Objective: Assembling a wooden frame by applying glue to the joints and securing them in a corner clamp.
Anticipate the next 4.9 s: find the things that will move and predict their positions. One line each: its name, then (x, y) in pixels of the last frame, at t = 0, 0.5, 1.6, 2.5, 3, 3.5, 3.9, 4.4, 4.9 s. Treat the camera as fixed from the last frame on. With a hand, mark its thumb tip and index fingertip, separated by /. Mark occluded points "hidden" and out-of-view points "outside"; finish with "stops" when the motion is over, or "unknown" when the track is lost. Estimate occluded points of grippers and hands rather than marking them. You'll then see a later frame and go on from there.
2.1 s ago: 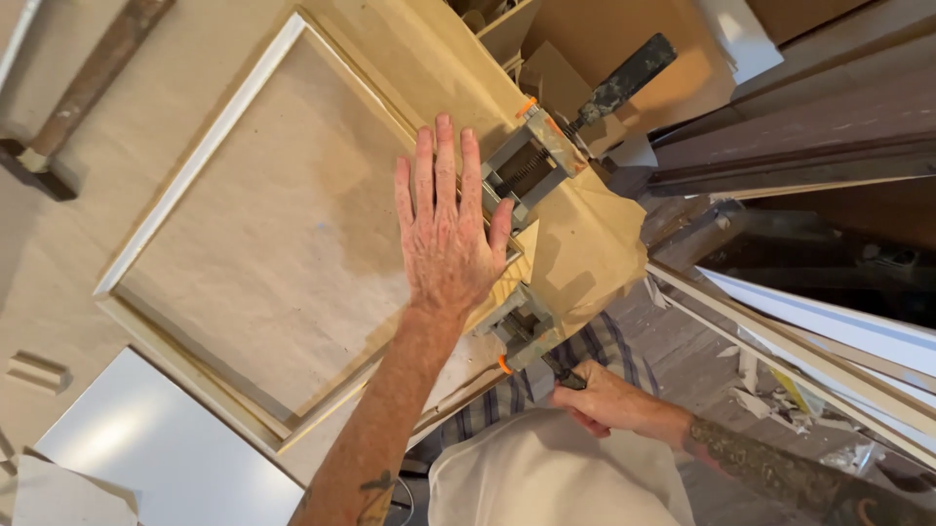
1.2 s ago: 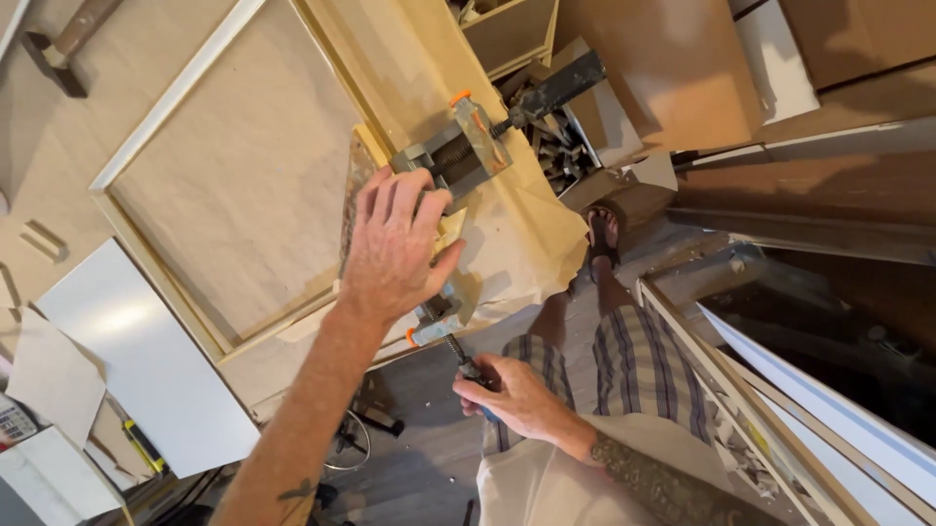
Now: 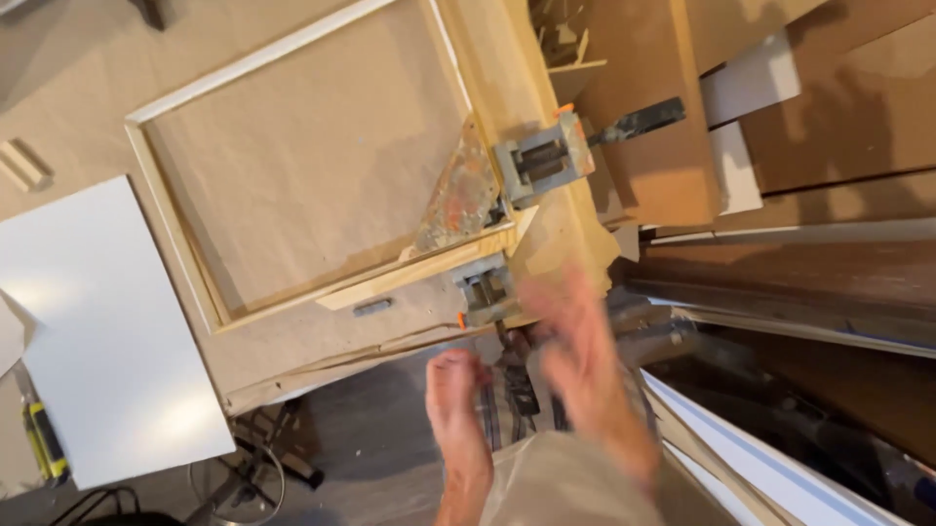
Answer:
small gray strip of nails: (373, 307) (373, 307) (373, 307) (373, 307) (372, 305) (377, 389) (379, 390) (417, 393) (381, 323)
tiny metal nail: hidden hidden hidden hidden hidden hidden hidden (422, 391) (461, 338)
black clamp screw handle: (646, 120) (646, 120) (634, 137) (644, 118) stops
left hand: (464, 362)/(472, 367) (535, 353)/(546, 390) (546, 354)/(534, 385) (435, 356)/(423, 357) (384, 313)/(380, 301) (397, 388)/(402, 363) (408, 392)/(413, 376) (415, 398)/(425, 389) (398, 325)/(385, 304)
right hand: (544, 361)/(570, 265) (549, 265)/(561, 212) (615, 164)/(642, 139) (632, 148)/(619, 87) (495, 330)/(480, 315) (381, 392)/(361, 392) (383, 401)/(361, 401) (431, 404)/(417, 392) (466, 331)/(465, 335)

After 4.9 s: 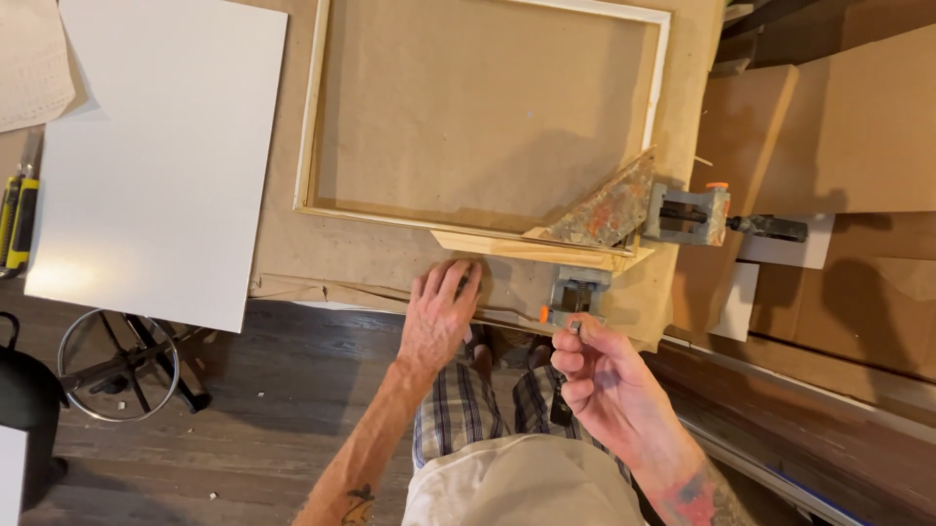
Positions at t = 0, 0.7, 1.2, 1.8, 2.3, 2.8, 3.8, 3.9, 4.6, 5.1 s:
wooden-handled hammer: hidden outside outside outside outside outside (646, 163) (646, 162) (647, 175) (640, 174)
tiny metal nail: (575, 327) (670, 385) (733, 410) (657, 356) hidden hidden (628, 240) stops
left hand: (470, 290)/(475, 265) (674, 401)/(687, 412) (558, 479)/(578, 483) (661, 366)/(661, 359) (591, 212)/(587, 212) (629, 262)/(619, 256) (620, 249)/(622, 256) stops
right hand: (585, 324)/(578, 327) (655, 378)/(682, 404) (736, 409)/(723, 410) (666, 362)/(662, 354) (587, 73)/(561, 33) unknown

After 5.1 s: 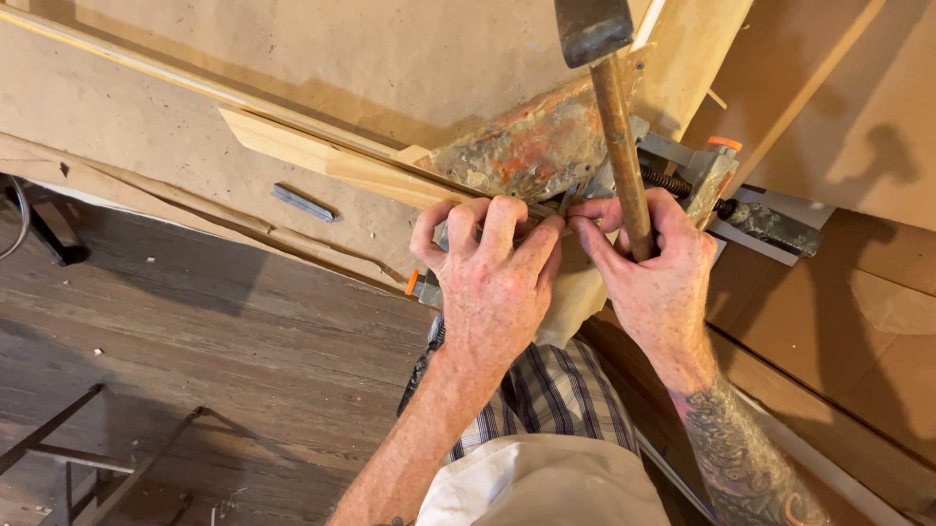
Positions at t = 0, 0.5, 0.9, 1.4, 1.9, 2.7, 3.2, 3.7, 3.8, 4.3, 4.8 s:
wooden-handled hammer: (614, 110) (793, 239) (639, 310) (627, 314) (628, 321) (637, 319) (802, 371) (630, 319) (673, 318) (730, 329) (672, 312)
left hand: (552, 220)/(545, 238) (513, 227)/(544, 242) (542, 222)/(547, 233) (539, 226)/(544, 229) (540, 228)/(543, 234) (525, 226)/(538, 239) (555, 240)/(541, 118) (553, 221)/(555, 121) (557, 232)/(553, 125) (553, 235)/(553, 123) (558, 229)/(553, 128)
right hand: (578, 220)/(603, 234) (725, 355)/(720, 319) (671, 428)/(688, 357) (658, 420)/(672, 351) (652, 422)/(671, 354) (655, 418)/(679, 351) (731, 488)/(747, 425) (667, 409)/(657, 401) (682, 414)/(669, 407) (691, 420)/(677, 412) (678, 397)/(667, 384)

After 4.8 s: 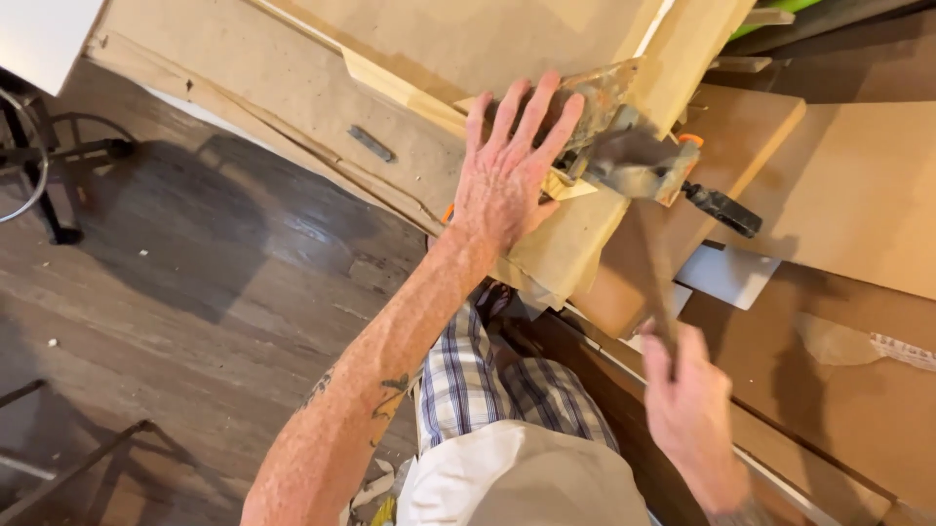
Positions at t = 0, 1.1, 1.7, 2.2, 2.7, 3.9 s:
wooden-handled hammer: (654, 248) (719, 247) (820, 219) outside hidden outside
black clamp screw handle: hidden hidden hidden hidden (437, 313) (454, 283)
black clamp screw handle: (725, 210) (725, 210) (725, 210) (725, 210) (725, 210) (696, 204)
left hand: (564, 195)/(575, 94) (560, 203)/(575, 93) (559, 195)/(580, 156) (576, 239)/(582, 188) (475, 308)/(445, 298) (471, 271)/(455, 304)
right hand: (655, 338)/(645, 336) (667, 350)/(659, 345) (794, 338)/(749, 336) (842, 85)/(846, 73) unknown

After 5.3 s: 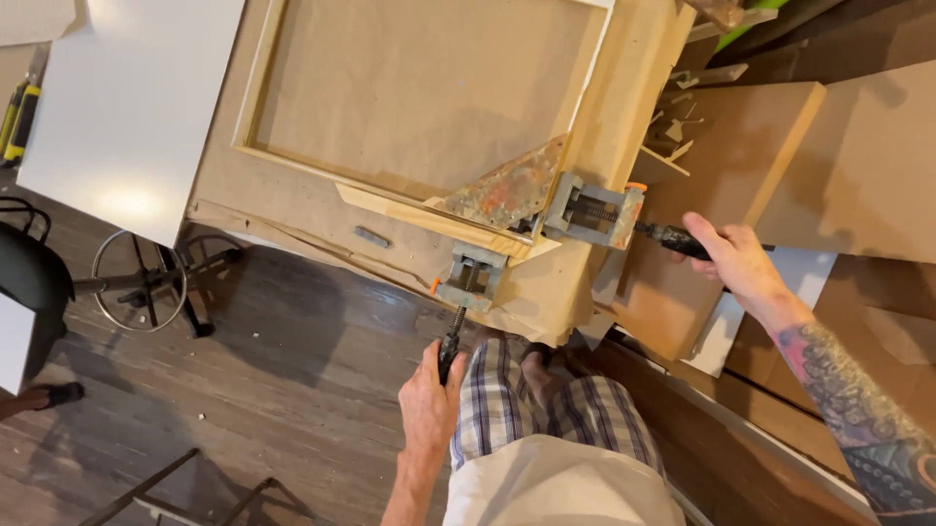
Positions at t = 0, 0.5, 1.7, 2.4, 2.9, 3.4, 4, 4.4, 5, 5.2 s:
rectangular wooden picture frame: (421, 85) (421, 85) (421, 85) (421, 85) (421, 85) (421, 85) (398, 73) outside (51, 47) (75, 167)
paint-stained triangular plate: (512, 190) (512, 190) (512, 190) (512, 182) (512, 167) (441, 103) (442, 117) stops
black clamp screw handle: (448, 355) (445, 370) (447, 374) (447, 363) stops
left hand: (461, 359)/(448, 351) (470, 375)/(442, 354) (432, 347)/(435, 350) (520, 228)/(484, 156) (516, 213)/(494, 149) (451, 185)/(445, 148) (427, 215)/(432, 195) outside unknown
right hand: (689, 217)/(680, 262) (699, 217)/(691, 228) (692, 260)/(708, 217) (708, 282)/(719, 264) (734, 239)/(739, 236) (607, 143)/(587, 129) (593, 134)/(563, 121) outside unknown

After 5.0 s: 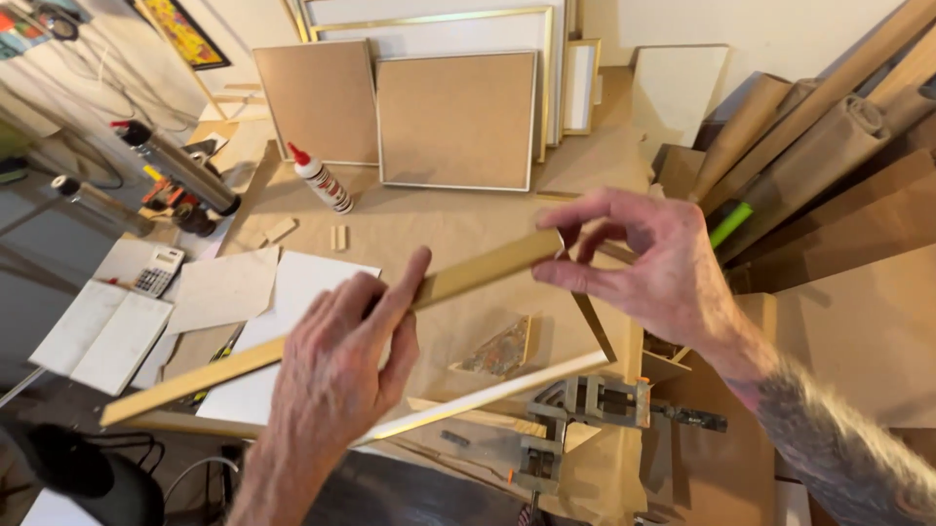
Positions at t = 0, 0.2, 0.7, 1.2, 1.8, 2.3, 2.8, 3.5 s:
rectangular wooden picture frame: (388, 358) (387, 401) (410, 466) (404, 505) (414, 524) (424, 525) outside (380, 493)
left hand: (409, 314)/(424, 249) (404, 374)/(416, 315) (408, 453)/(412, 385) (394, 511)/(395, 434) outside/(411, 454) outside/(428, 461) outside/(430, 464) (261, 448)/(268, 432)
right hand: (544, 275)/(547, 234) (533, 332)/(529, 283) (560, 353)/(541, 282) (751, 360)/(719, 388) (626, 456)/(628, 366) (614, 446)/(651, 362) (587, 441)/(653, 405) (789, 343)/(757, 396)

